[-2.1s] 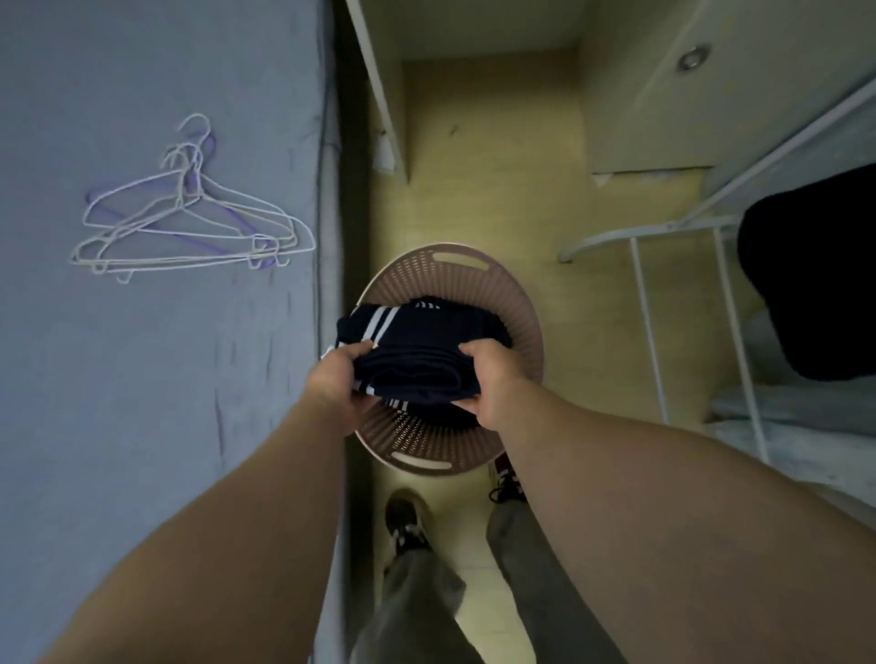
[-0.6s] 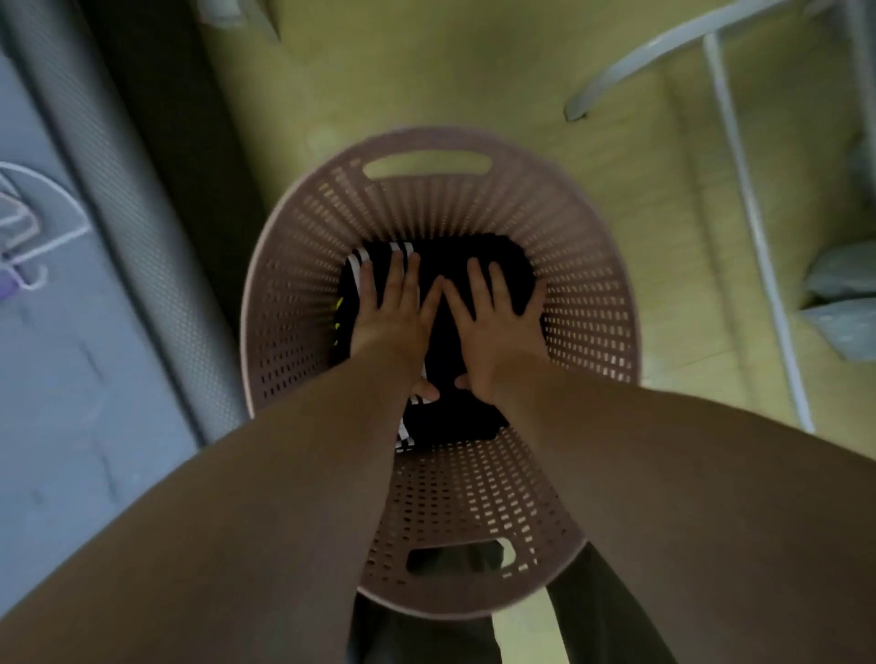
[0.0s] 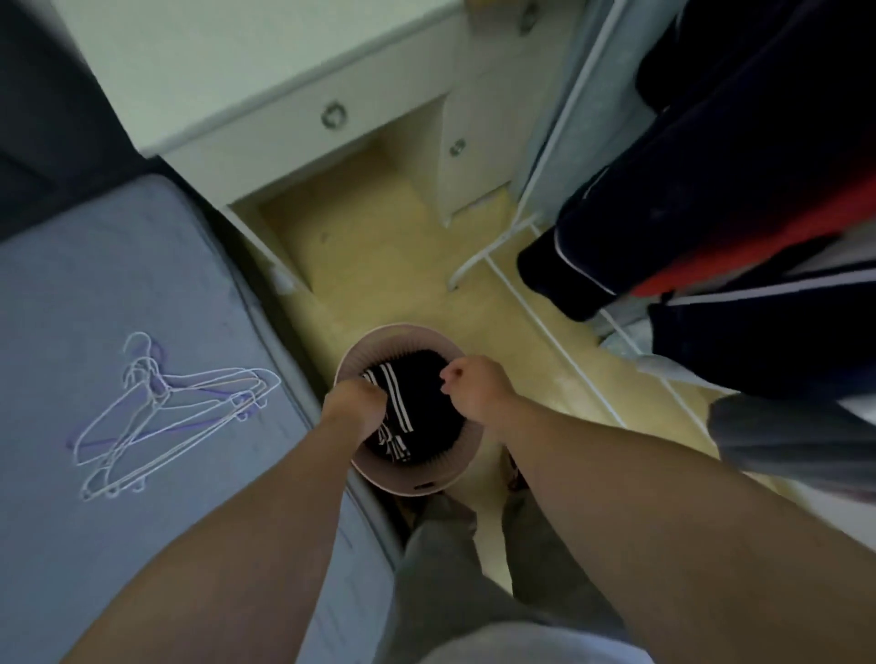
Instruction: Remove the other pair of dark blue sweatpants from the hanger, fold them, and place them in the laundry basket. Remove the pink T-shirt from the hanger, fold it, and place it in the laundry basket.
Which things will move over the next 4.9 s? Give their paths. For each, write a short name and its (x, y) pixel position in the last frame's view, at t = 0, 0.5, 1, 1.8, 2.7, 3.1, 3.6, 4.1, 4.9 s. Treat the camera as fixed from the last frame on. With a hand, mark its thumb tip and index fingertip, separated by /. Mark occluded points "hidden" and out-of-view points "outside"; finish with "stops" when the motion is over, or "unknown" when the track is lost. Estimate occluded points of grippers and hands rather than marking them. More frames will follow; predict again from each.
right hand: (449, 385)/(439, 384) (595, 484)/(593, 503) outside unknown

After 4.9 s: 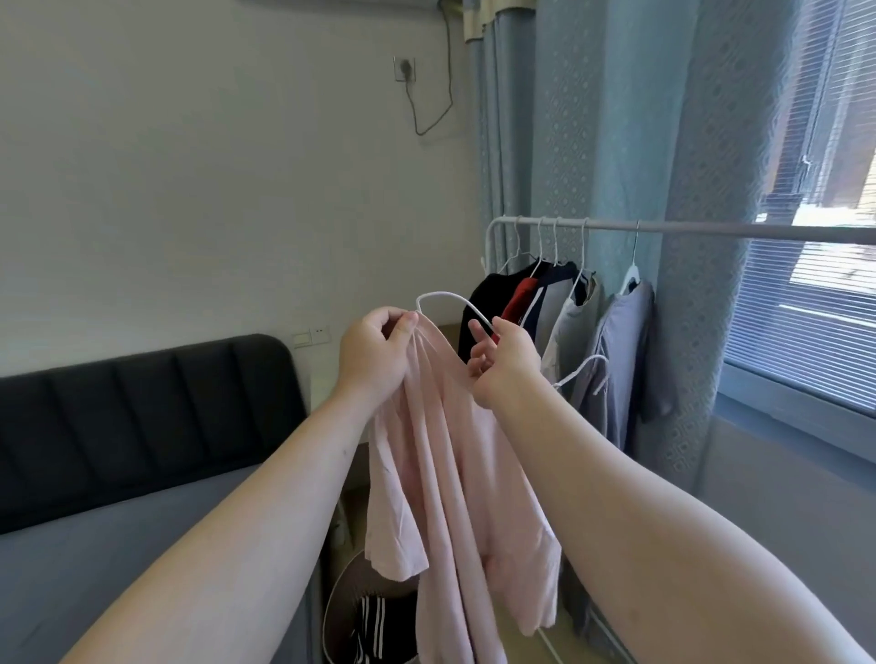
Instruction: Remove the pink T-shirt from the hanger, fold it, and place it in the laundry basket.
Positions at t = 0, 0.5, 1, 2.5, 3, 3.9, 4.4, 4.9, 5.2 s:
pink T-shirt: (458, 486) (429, 534) (331, 600) (179, 646) (184, 655) (128, 615) (143, 615) (137, 658) (133, 640)
white wire hanger: (513, 349) (445, 374) (327, 392) (204, 525) (206, 522) (112, 632) stops
left hand: (410, 312)/(415, 323) (409, 386)/(406, 407) (274, 457)/(280, 475) (149, 520)/(137, 534) (139, 539)/(141, 547) (17, 553)/(25, 537) (22, 662)/outside outside outside
right hand: (487, 326)/(485, 329) (447, 339)/(430, 346) (332, 297)/(320, 294) (223, 516)/(239, 504) (219, 520)/(232, 519) (92, 494)/(74, 507) (91, 456)/(56, 466) (163, 458)/(167, 471) (173, 443)/(177, 456)

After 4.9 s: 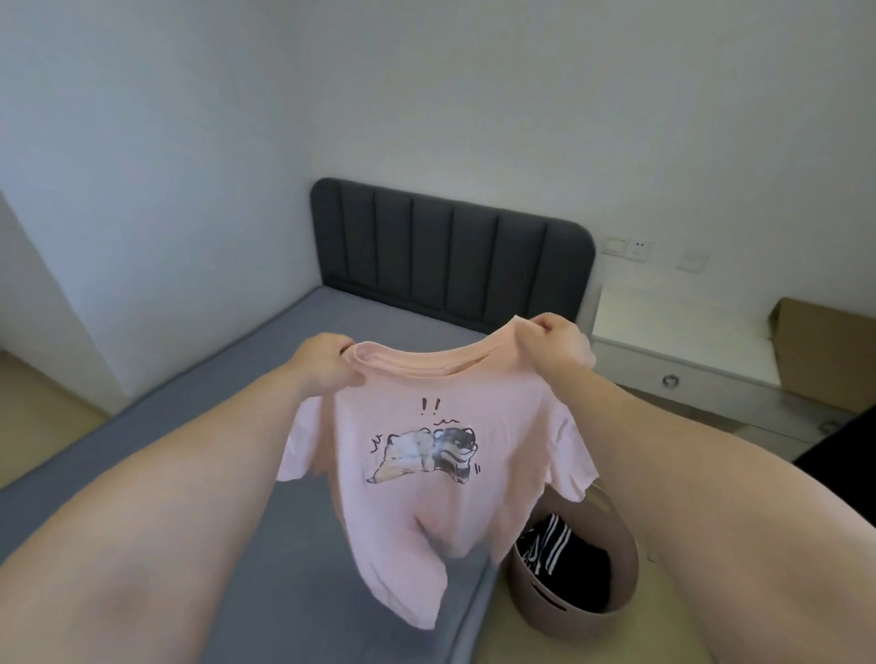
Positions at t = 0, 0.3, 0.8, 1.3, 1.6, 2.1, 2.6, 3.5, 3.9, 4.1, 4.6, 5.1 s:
pink T-shirt: (431, 459) (437, 446) (467, 474) (476, 514) (471, 514) (459, 480) (439, 474) (419, 484) (391, 550) (383, 567) (367, 601) (395, 538)
left hand: (359, 382)/(353, 372) (335, 392)/(350, 384) (382, 406)/(371, 414) (385, 424)/(379, 399) (400, 375)/(388, 382) (354, 317)/(354, 318) (343, 324)/(309, 351) (259, 373)/(260, 362) (233, 564)/(207, 522) unknown
right hand: (529, 325)/(523, 338) (541, 315)/(535, 328) (575, 312)/(565, 321) (586, 326)/(579, 341) (593, 327)/(585, 341) (578, 322)/(572, 337) (529, 355)/(558, 356) (526, 364)/(544, 376) (491, 538)/(505, 519) unknown

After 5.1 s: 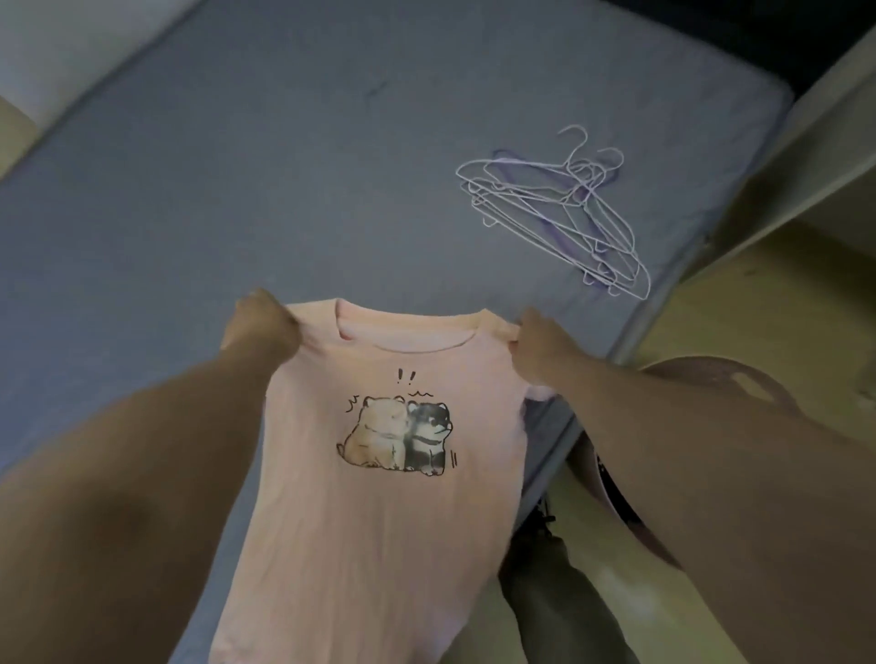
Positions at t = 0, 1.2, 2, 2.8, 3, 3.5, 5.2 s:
pink T-shirt: (383, 479) (456, 437) (476, 437) (471, 464) (480, 471) (450, 452) (385, 447)
left hand: (280, 322)/(262, 310) (495, 312)/(501, 307) (541, 337)/(543, 335) (567, 365)/(572, 362) (564, 352)/(567, 354) (490, 329)/(479, 329) (227, 365)/(229, 367)
right hand: (511, 341)/(526, 322) (552, 357)/(558, 367) (572, 381)/(574, 379) (590, 401)/(601, 401) (585, 393)/(598, 397) (472, 400)/(488, 374) (359, 400)/(357, 368)

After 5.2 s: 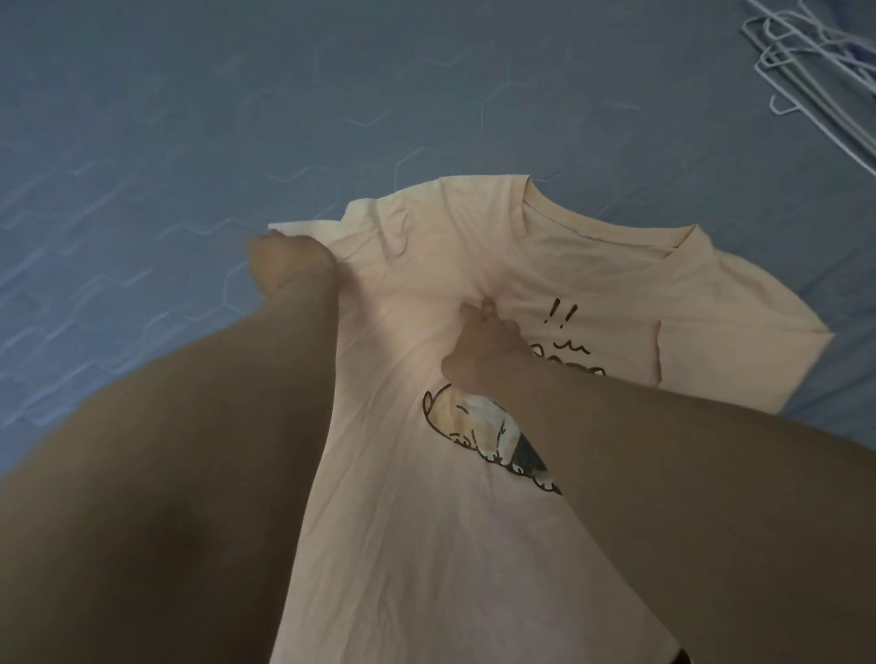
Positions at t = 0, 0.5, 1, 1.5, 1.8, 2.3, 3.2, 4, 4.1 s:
pink T-shirt: (479, 438) (473, 439) (475, 433) (498, 439) (504, 439) (521, 450) (451, 539) (432, 658) (430, 654)
left hand: (275, 237)/(278, 243) (308, 198)/(289, 201) (300, 278)/(262, 259) (427, 318)/(435, 290) (444, 265)/(431, 249) (431, 289)/(409, 264) (235, 617)/(222, 605) outside outside
right hand: (462, 355)/(467, 300) (462, 358)/(464, 302) (458, 362)/(465, 302) (458, 362)/(462, 301) (539, 319)/(529, 284) (683, 341)/(693, 301) outside outside outside

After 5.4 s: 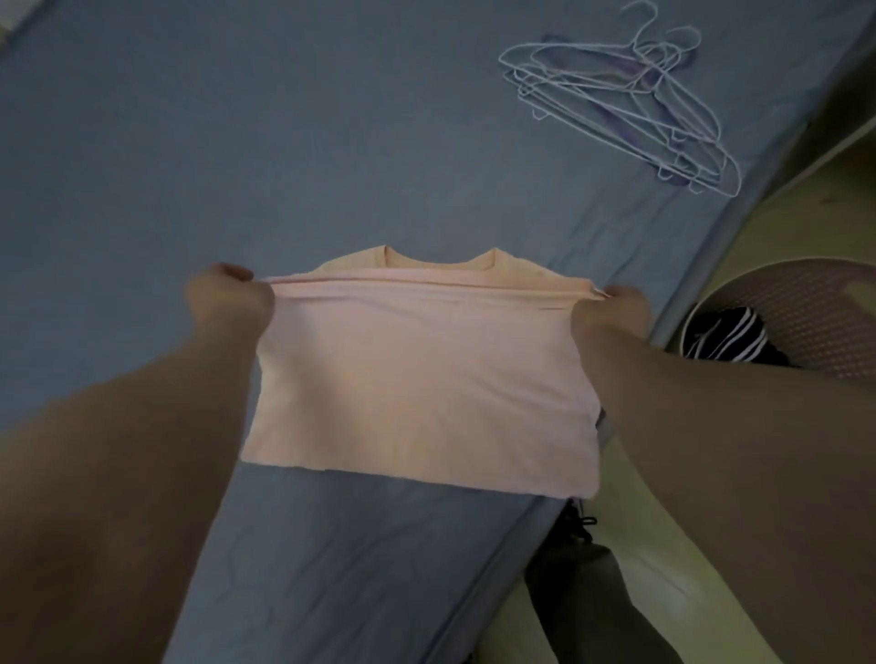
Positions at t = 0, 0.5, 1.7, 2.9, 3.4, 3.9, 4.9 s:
pink T-shirt: (427, 376) (447, 354) (448, 362) (420, 330) (427, 395) (492, 400) (549, 391)
left hand: (242, 293)/(239, 281) (323, 264)/(299, 258) (347, 290)/(339, 273) (310, 407)/(319, 394) (309, 488)/(319, 471) (549, 293)/(555, 275) (619, 245)/(594, 224)
right hand: (592, 303)/(607, 290) (574, 246)/(585, 250) (534, 303)/(547, 289) (548, 395)/(534, 377) (562, 482)/(545, 469) (572, 401)/(610, 389) (660, 379)/(663, 368)

